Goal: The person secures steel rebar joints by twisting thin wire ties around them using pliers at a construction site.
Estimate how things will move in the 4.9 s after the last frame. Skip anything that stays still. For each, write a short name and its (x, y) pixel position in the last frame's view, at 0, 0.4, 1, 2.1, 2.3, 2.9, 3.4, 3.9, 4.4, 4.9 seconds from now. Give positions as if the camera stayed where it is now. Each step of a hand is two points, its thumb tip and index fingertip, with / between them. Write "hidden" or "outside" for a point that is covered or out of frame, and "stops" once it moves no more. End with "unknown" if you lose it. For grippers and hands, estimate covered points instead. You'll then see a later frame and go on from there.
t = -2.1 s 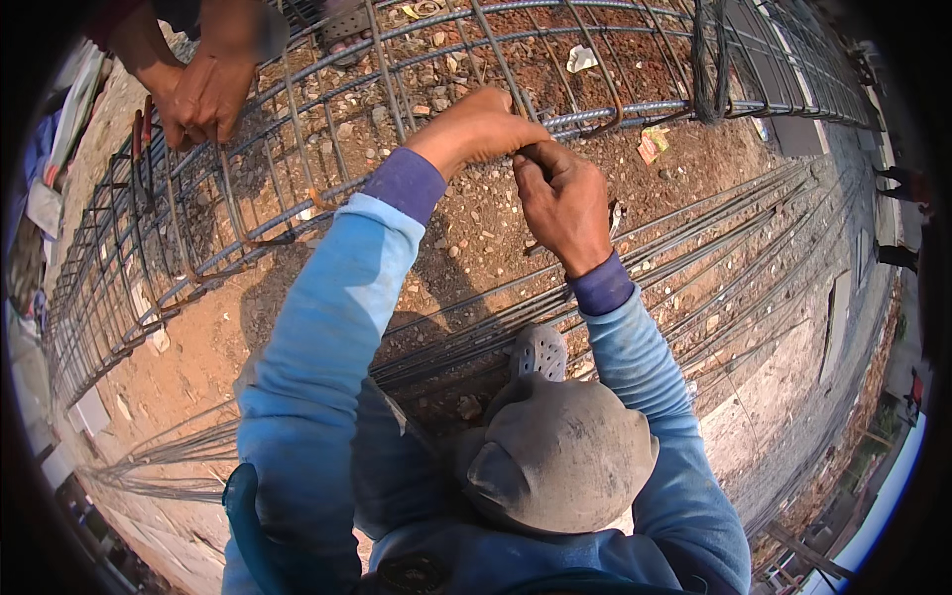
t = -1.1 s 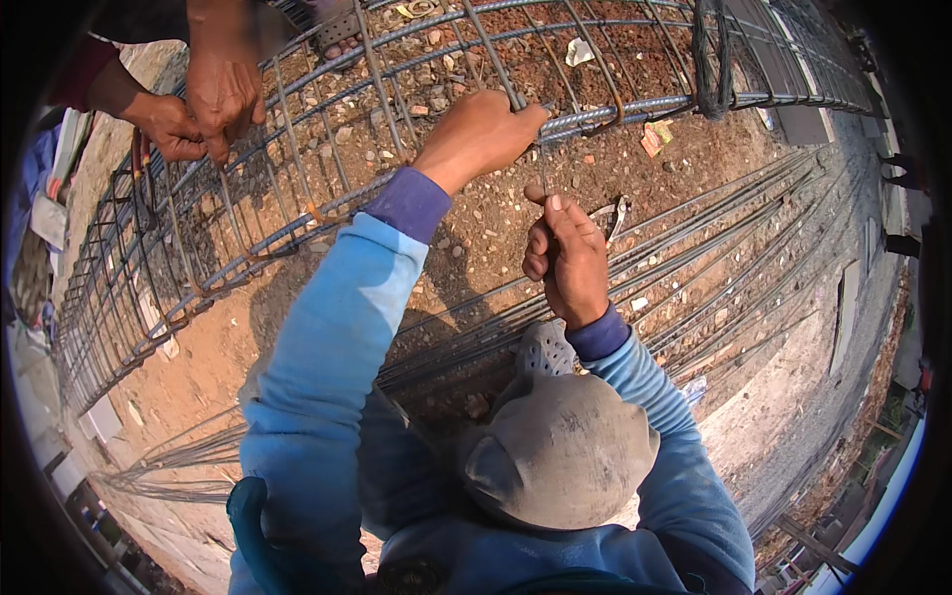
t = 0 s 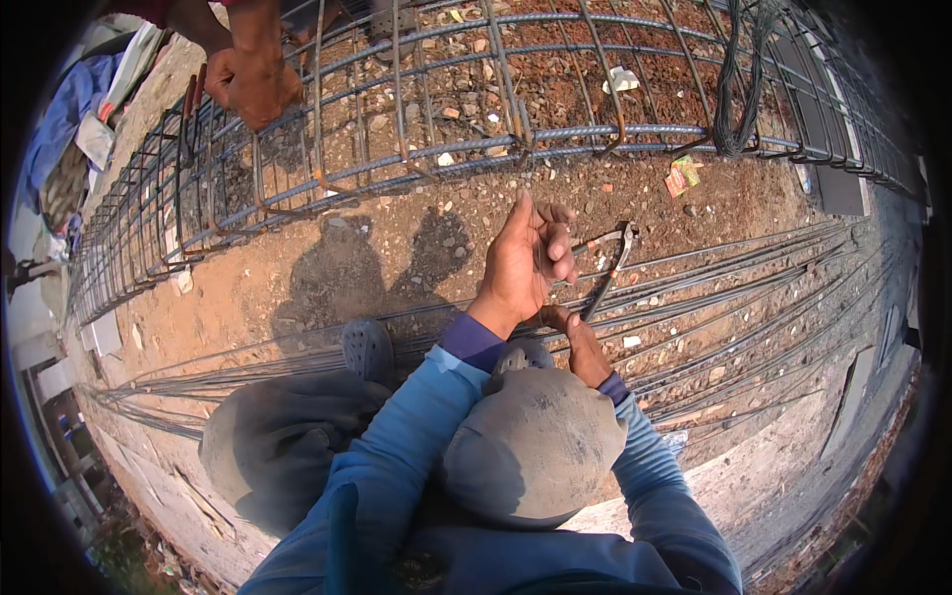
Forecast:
pliers with black and orange handles: (610, 256) (610, 256) (609, 256) (472, 214) (490, 239) (513, 216) (476, 193) (471, 208) (427, 222) (473, 187)
left hand: (518, 191)/(567, 217) (537, 196)/(569, 238) (516, 203)/(571, 224) (607, 213)/(600, 224) (612, 193)/(598, 220) (575, 184)/(636, 181) (566, 182)/(637, 164) (569, 149)/(623, 169) (563, 135)/(585, 171) (582, 133)/(602, 159)
right hand: (566, 314)/(551, 320) (605, 427)/(586, 437) (626, 286)/(639, 287) (646, 480)/(639, 480) (664, 345)/(681, 322) (680, 266)/(673, 288) (634, 289)/(680, 290) (634, 262)/(655, 296) (566, 325)/(558, 317) (629, 325)/(642, 322)

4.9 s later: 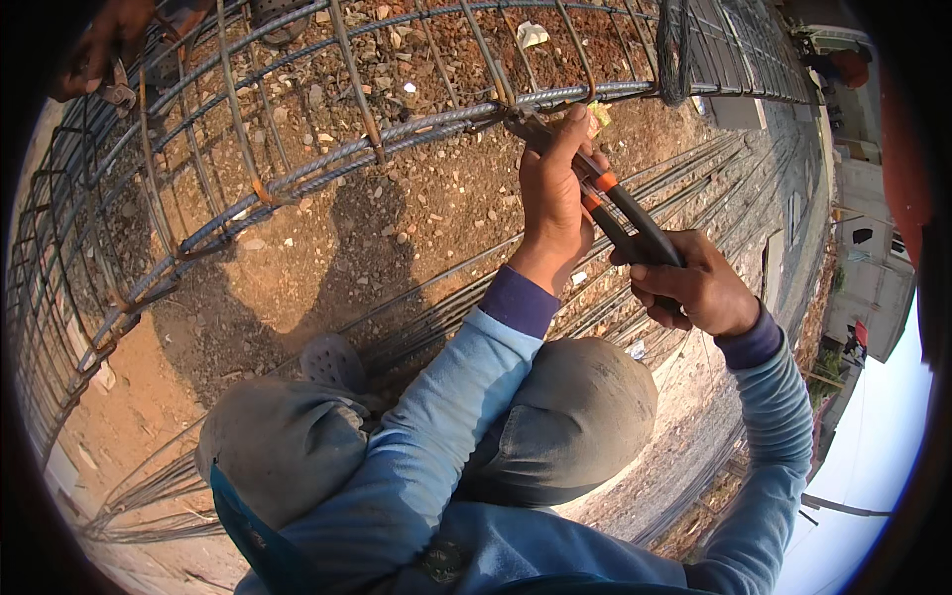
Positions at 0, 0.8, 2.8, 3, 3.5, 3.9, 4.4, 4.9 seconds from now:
pliers with black and orange handles: (598, 193) (622, 145) (532, 196) (560, 196) (627, 108) (631, 94) (618, 75) (591, 37)
left hand: (568, 104)/(583, 127) (581, 82)/(595, 104) (552, 148)/(572, 145) (549, 135)/(586, 117) (565, 58)/(580, 70) (556, 53)/(586, 75) (523, 44)/(568, 46) (518, 42)/(569, 32)
right hand: (638, 274)/(639, 267) (670, 197)/(673, 182) (510, 261)/(526, 223) (566, 259)/(573, 231) (721, 121)/(690, 65) (712, 111)/(705, 94) (701, 50)/(654, 7) (691, 11)/outside

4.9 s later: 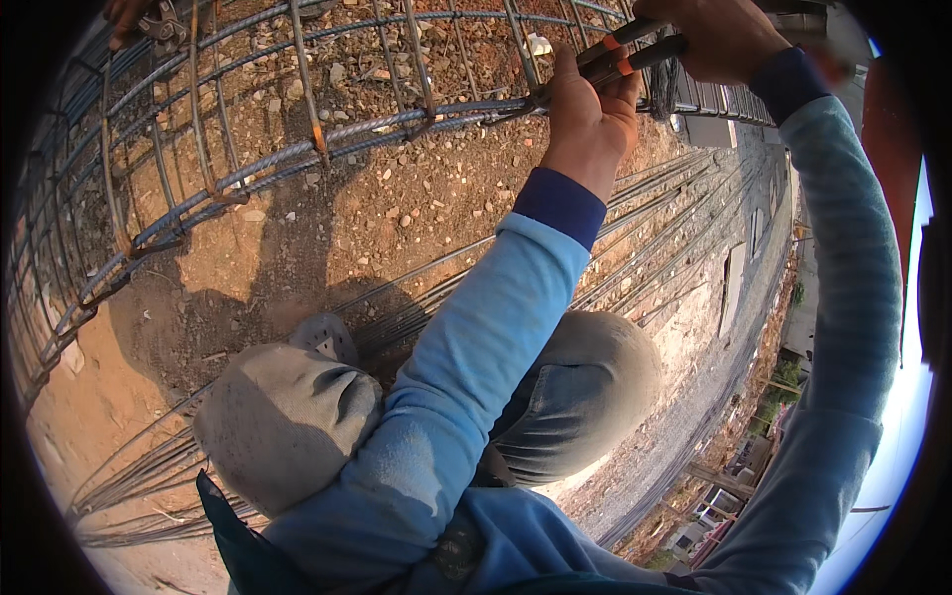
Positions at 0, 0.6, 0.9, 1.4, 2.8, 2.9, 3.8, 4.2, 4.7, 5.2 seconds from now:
pliers with black and orange handles: (614, 57) (553, 186) (545, 184) (559, 206) (567, 177) stops
thin wire tie: hidden hidden hidden hidden (583, 125) (599, 131) (625, 116) (559, 106) (524, 97) (512, 90)
left hand: (554, 52)/(598, 50) (580, 147)/(562, 152) (571, 147)/(551, 152) (578, 133)/(572, 164) (619, 146)/(616, 149) (627, 149)/(628, 153) (590, 130)/(602, 131) (579, 129)/(579, 137) (596, 123)/(576, 116) (558, 85)/(544, 79)
right hand: (704, 51)/(682, 31) (547, 241)/(545, 241) (537, 240)/(537, 236) (558, 251)/(538, 261) (616, 172)/(589, 162) (636, 177)/(604, 164) (686, 115)/(669, 94) (606, 85)/(591, 81) (586, 90)/(590, 90) (582, 107)/(586, 107)

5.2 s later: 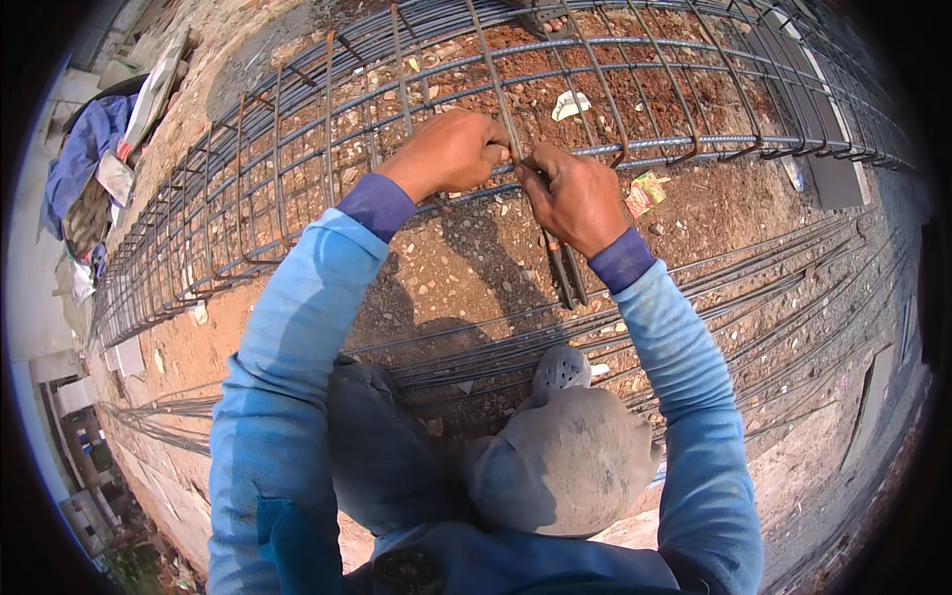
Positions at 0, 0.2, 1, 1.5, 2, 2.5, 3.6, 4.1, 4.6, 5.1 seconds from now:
pliers with black and orange handles: (561, 260) (561, 260) (561, 260) (561, 260) (561, 260) (561, 260) (563, 244) (552, 254) (562, 255) (582, 260)
thin wire tie: (515, 164) (520, 166) (538, 163) (526, 174) (528, 191) (562, 202) (502, 185) stops
left hand: (500, 154)/(496, 150) (511, 156)/(508, 143) (537, 147)/(508, 174) (540, 139)/(525, 163) (545, 141)/(531, 166) (541, 145)/(524, 163) (527, 231)/(537, 245) (551, 213)/(565, 232) (555, 182)/(599, 205) (574, 173)/(595, 197)
right hand: (522, 173)/(534, 172) (524, 183)/(537, 183) (532, 176)/(544, 172) (519, 188)/(543, 168) (531, 221)/(532, 211) (612, 232)/(609, 244) (564, 275)/(590, 271) (571, 321)/(609, 332) (600, 317)/(616, 320) (594, 308)/(621, 308)

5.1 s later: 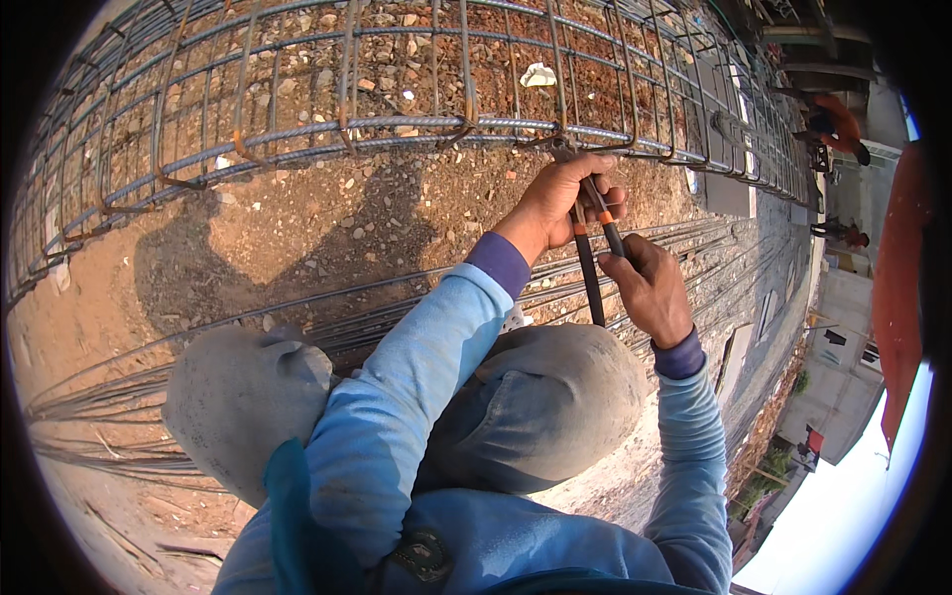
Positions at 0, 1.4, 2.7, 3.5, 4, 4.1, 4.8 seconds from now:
pliers with black and orange handles: (591, 223) (635, 159) (568, 225) (566, 226) (568, 226) (568, 222) (578, 234)
left hand: (602, 150)/(606, 173) (616, 108)/(630, 127) (590, 169)/(577, 190) (589, 172)/(576, 194) (590, 169)/(574, 198) (592, 170)/(574, 198) (596, 165)/(586, 200)
right hand: (607, 265)/(618, 267) (699, 200)/(690, 156) (540, 276)/(561, 253) (538, 275)/(560, 256) (539, 276)/(561, 258) (539, 276)/(561, 256) (572, 261)/(549, 269)

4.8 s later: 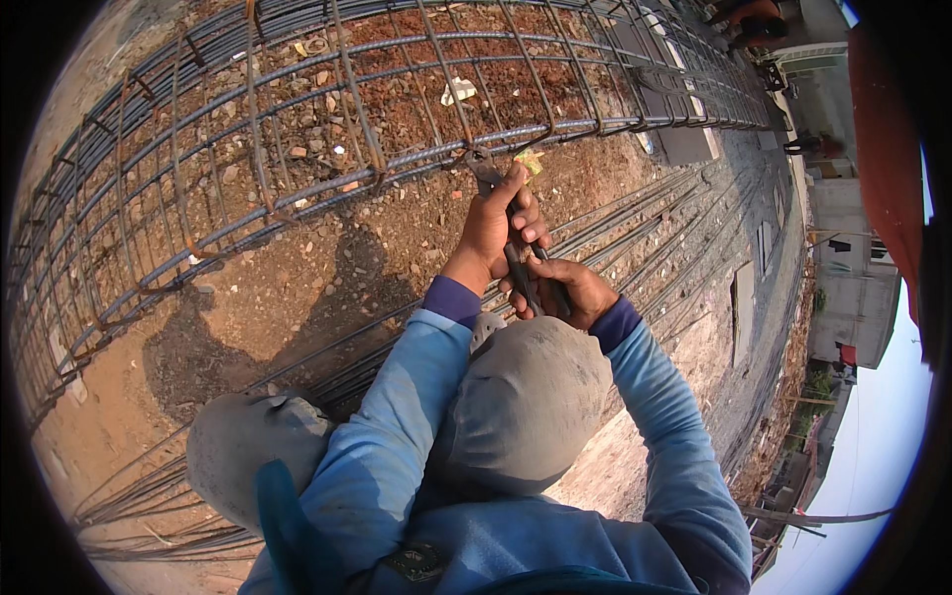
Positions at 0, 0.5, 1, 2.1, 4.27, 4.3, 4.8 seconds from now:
thin wire tie: hidden hidden hidden (572, 138) (519, 106) (519, 107) (532, 124)
left hand: (516, 165)/(519, 202) (484, 179)/(525, 197) (526, 199)/(525, 201) (538, 109)/(506, 137) (505, 118)/(494, 116) (510, 116)/(495, 117) (535, 109)/(509, 120)
right hand: (521, 264)/(504, 277) (517, 270)/(512, 285) (501, 268)/(516, 239) (620, 170)/(607, 152) (533, 137)/(535, 133) (534, 139)/(536, 135) (524, 158)/(544, 135)

